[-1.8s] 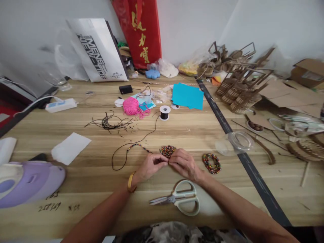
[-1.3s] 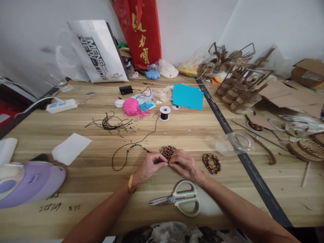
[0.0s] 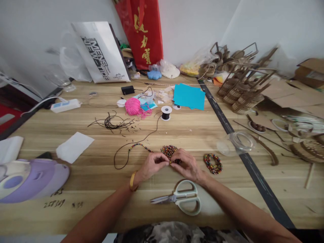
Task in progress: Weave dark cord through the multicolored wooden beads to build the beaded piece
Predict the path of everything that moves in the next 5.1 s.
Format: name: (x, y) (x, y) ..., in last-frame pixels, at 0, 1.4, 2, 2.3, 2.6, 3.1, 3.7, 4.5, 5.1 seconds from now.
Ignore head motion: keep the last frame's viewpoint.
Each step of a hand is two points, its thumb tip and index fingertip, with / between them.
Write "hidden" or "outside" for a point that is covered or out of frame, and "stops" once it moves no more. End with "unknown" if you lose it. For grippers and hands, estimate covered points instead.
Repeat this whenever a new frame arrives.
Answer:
left hand: (169, 164)/(169, 164) (170, 167)/(171, 156) (168, 163)/(168, 164) (167, 162)/(168, 165) (168, 163)/(168, 165) (169, 163)/(168, 165) (169, 164)/(168, 166) (169, 164)/(168, 165) (168, 167)/(167, 168)
right hand: (171, 165)/(171, 162) (175, 165)/(171, 163) (173, 165)/(169, 164) (171, 167)/(169, 162) (173, 166)/(172, 167) (172, 165)/(170, 166) (171, 168)/(171, 166) (172, 166)/(170, 166) (183, 151)/(182, 152)

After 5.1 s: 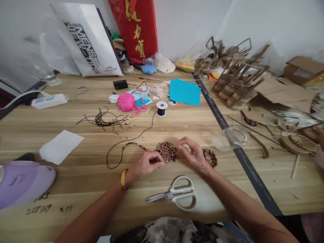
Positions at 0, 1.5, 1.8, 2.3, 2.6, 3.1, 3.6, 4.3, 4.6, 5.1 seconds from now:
left hand: (164, 164)/(163, 165) (164, 166)/(165, 168) (164, 168)/(165, 170) (166, 168)/(166, 171) (159, 154)/(158, 156) (165, 159)/(164, 162) stops
right hand: (179, 147)/(178, 149) (177, 152)/(176, 154) (173, 157)/(171, 158) (172, 156)/(170, 156) (173, 154)/(171, 155) (171, 157)/(169, 157) (170, 159)/(168, 158) stops

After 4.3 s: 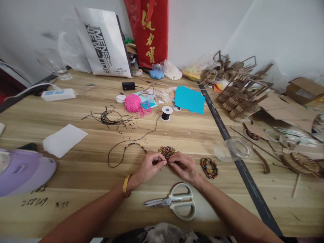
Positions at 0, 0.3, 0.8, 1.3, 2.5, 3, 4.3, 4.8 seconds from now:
left hand: (167, 162)/(166, 165) (166, 162)/(165, 165) (166, 162)/(165, 165) (166, 162)/(165, 165) (168, 164)/(166, 166) (168, 164)/(167, 167) (158, 165)/(164, 166) (164, 166)/(165, 165)

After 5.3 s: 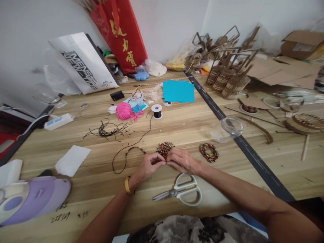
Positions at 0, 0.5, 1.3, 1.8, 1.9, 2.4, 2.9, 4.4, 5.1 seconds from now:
left hand: (167, 163)/(165, 165) (166, 164)/(164, 165) (166, 170)/(165, 172) (145, 162)/(144, 162) (149, 163)/(148, 164) (170, 174)/(169, 176) (171, 173)/(169, 174) (167, 161)/(166, 163) (168, 160)/(166, 162)
right hand: (168, 164)/(167, 163) (175, 146)/(176, 148) (182, 154)/(181, 154) (175, 153)/(174, 155) (173, 156)/(172, 158) (172, 159)/(172, 161) (172, 161)/(172, 162) (170, 157)/(167, 156) (169, 161)/(167, 160)

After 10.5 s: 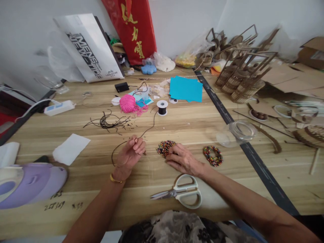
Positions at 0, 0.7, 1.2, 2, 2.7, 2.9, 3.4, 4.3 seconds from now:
left hand: (137, 142)/(134, 143) (152, 147)/(152, 146) (168, 158)/(164, 159) (167, 159)/(165, 161) stops

